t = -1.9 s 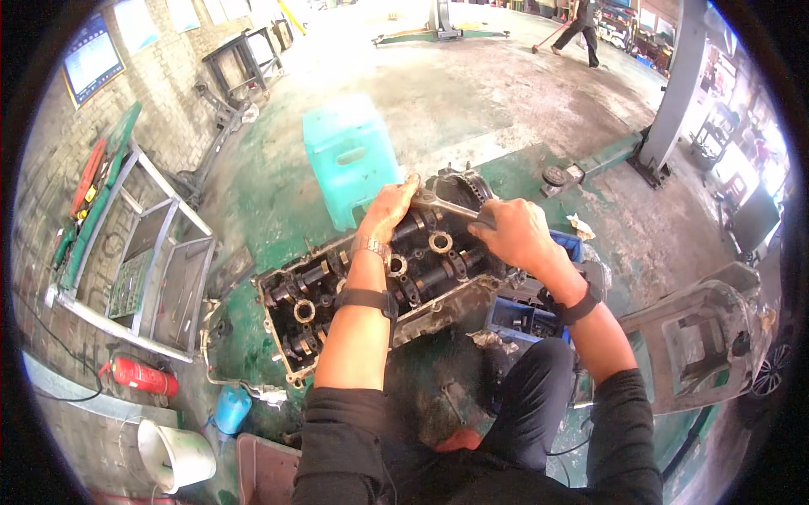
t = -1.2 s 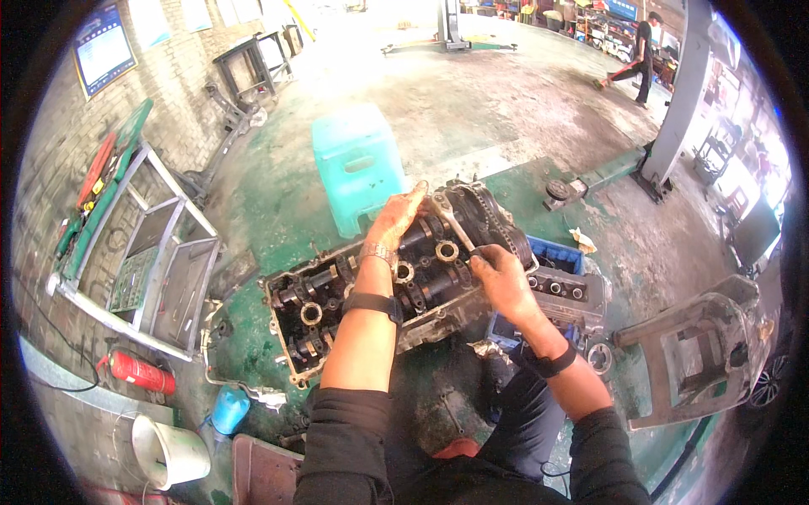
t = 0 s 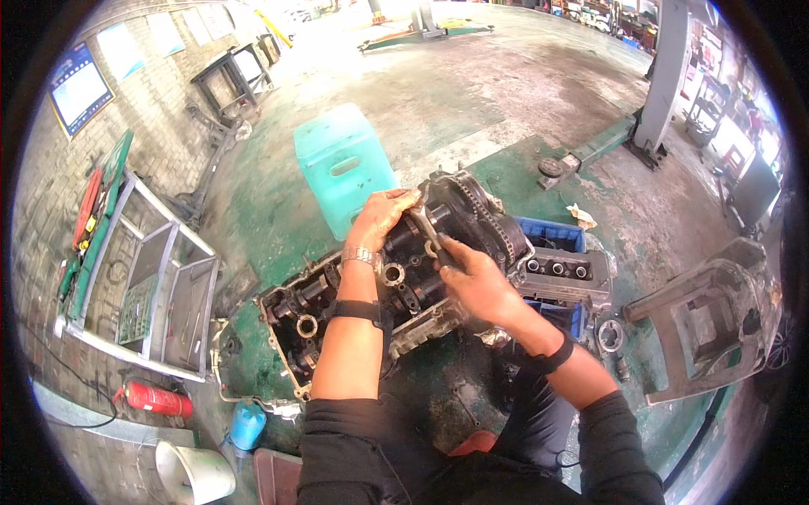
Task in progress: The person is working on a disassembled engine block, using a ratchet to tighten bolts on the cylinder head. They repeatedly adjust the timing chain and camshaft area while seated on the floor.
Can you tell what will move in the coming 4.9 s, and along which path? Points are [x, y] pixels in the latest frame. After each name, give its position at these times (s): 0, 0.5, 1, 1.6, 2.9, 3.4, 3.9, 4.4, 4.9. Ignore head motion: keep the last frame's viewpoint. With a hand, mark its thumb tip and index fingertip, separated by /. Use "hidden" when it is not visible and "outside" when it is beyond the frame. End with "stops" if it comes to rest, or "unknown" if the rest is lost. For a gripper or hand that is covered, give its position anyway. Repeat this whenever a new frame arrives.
ratchet wrench with black grip: [432, 236] [463, 201] [460, 183] [545, 196] [535, 199] [544, 204] [543, 203] [540, 203] [537, 204]
left hand: [418, 192]/[419, 199] [416, 191]/[418, 197] [398, 187]/[411, 201] [403, 215]/[402, 209] [398, 207]/[382, 214] [408, 211]/[391, 220] stops
right hand: [443, 269]/[439, 235] [494, 216]/[493, 196] [487, 188]/[490, 175] [526, 217]/[525, 215] [524, 224]/[528, 219] [529, 225]/[532, 220] [530, 225]/[532, 226] stops

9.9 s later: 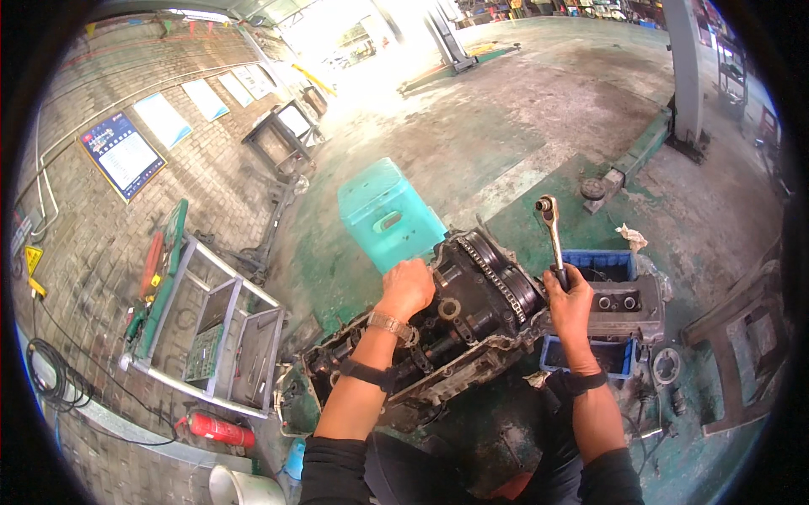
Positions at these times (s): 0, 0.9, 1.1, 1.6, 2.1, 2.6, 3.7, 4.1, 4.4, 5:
ratchet wrench with black grip: [556, 246] [540, 242] [537, 241] [537, 240] [538, 240] [537, 240] [537, 240] [544, 241] [550, 239] [551, 240]
left hand: [432, 272]/[416, 276] [419, 271]/[407, 272] [414, 267]/[402, 269] [413, 268]/[402, 268] [412, 275]/[406, 271] [413, 272]/[404, 269] [412, 272]/[404, 271] [417, 277]/[409, 272] stops

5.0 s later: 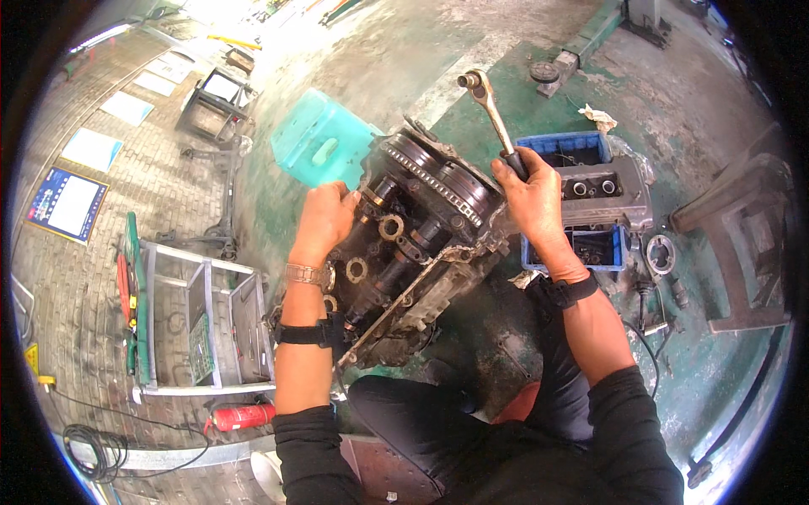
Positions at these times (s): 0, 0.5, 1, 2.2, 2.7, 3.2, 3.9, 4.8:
ratchet wrench with black grip: [498, 126] [498, 126] [497, 125] [498, 126] [502, 123] [498, 195] [641, 235] hidden
dark metal bolt: hidden hidden [355, 198] [348, 197] [344, 182] [465, 252] hidden [193, 357]
left hand: [355, 197]/[344, 195] [358, 197]/[348, 193] [358, 194]/[349, 193] [348, 189]/[331, 200] [334, 180]/[334, 190] [452, 256]/[447, 248] [303, 331]/[300, 316] [190, 348]/[200, 337]
right hand: [497, 163]/[510, 156] [496, 163]/[508, 156] [496, 163]/[508, 156] [494, 162]/[508, 156] [496, 161]/[505, 157] [479, 247]/[479, 243] [626, 260]/[626, 264] [631, 361]/[630, 363]

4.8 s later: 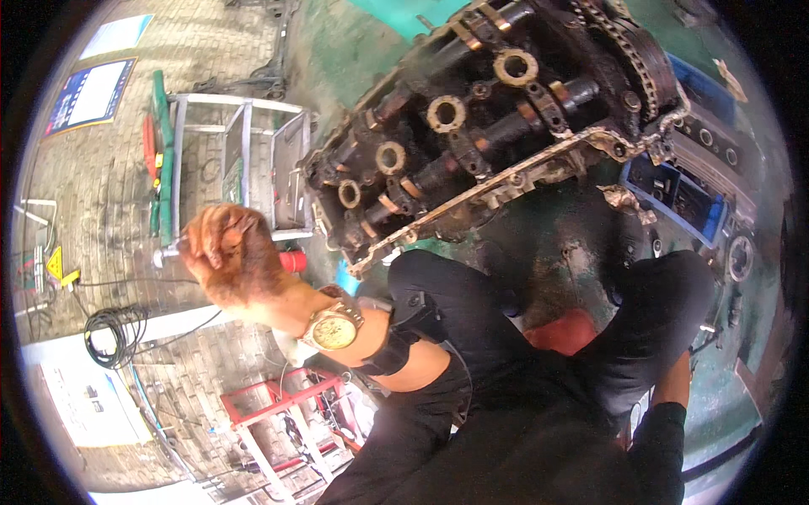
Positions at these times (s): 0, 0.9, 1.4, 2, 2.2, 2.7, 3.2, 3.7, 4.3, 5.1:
ratchet wrench with black grip: hidden hidden hidden [597, 118] [549, 95] [506, 105] [485, 113] [483, 103] [498, 76] [507, 74]
dark metal bolt: [180, 240] [247, 226] [255, 235] [277, 166] [298, 117] [392, 34] hidden hidden hidden hidden
left hand: [177, 226]/[188, 209] [248, 230]/[248, 228] [254, 234]/[254, 235] [242, 179]/[265, 175] [293, 118]/[321, 119] [402, 42]/[407, 31] [445, 52]/[446, 39] [443, 51]/[446, 47] [448, 48]/[450, 50] [467, 38]/[475, 64]
right hand: [667, 338]/[664, 339] [712, 297]/[713, 293] [779, 226]/[776, 208] [613, 217]/[624, 144] [566, 188]/[575, 124] [521, 163]/[529, 108] [516, 173]/[510, 117] [531, 159]/[508, 109] [559, 111]/[534, 66] [542, 82]/[553, 76]

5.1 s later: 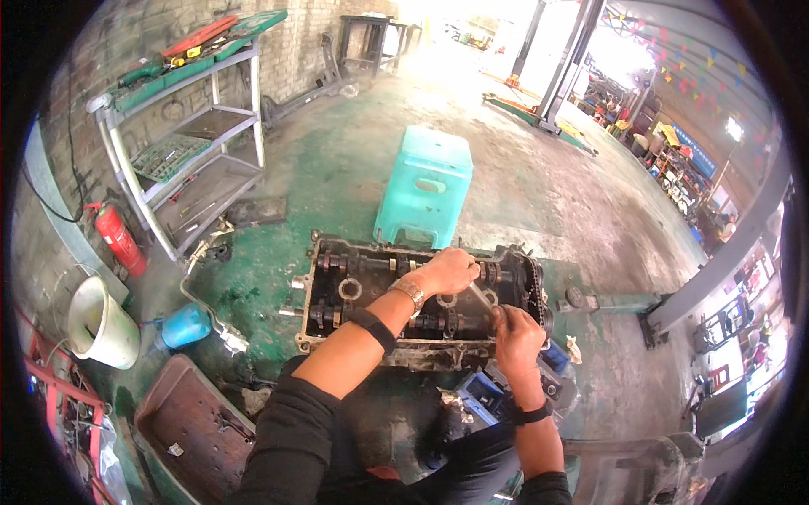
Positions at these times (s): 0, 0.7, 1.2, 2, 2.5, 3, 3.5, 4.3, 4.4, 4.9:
ratchet wrench with black grip: [484, 298] [495, 291] [498, 279] [480, 264] [481, 258] [481, 252] [460, 229] [352, 262] [352, 266] [451, 303]
left hand: [479, 270]/[464, 281] [483, 268]/[467, 278] [478, 289]/[466, 280] [476, 275]/[460, 267] [473, 269]/[454, 262] [469, 260]/[451, 259] [465, 265]/[455, 255] [356, 220]/[353, 221] [361, 224]/[359, 225] [463, 265]/[460, 253]
right hand: [498, 310]/[503, 311] [516, 284]/[519, 286] [511, 265]/[515, 259] [493, 249]/[505, 252] [505, 235]/[520, 236] [482, 243]/[506, 245] [464, 226]/[484, 200] [354, 306]/[360, 274] [351, 318]/[359, 284] [437, 373]/[441, 356]

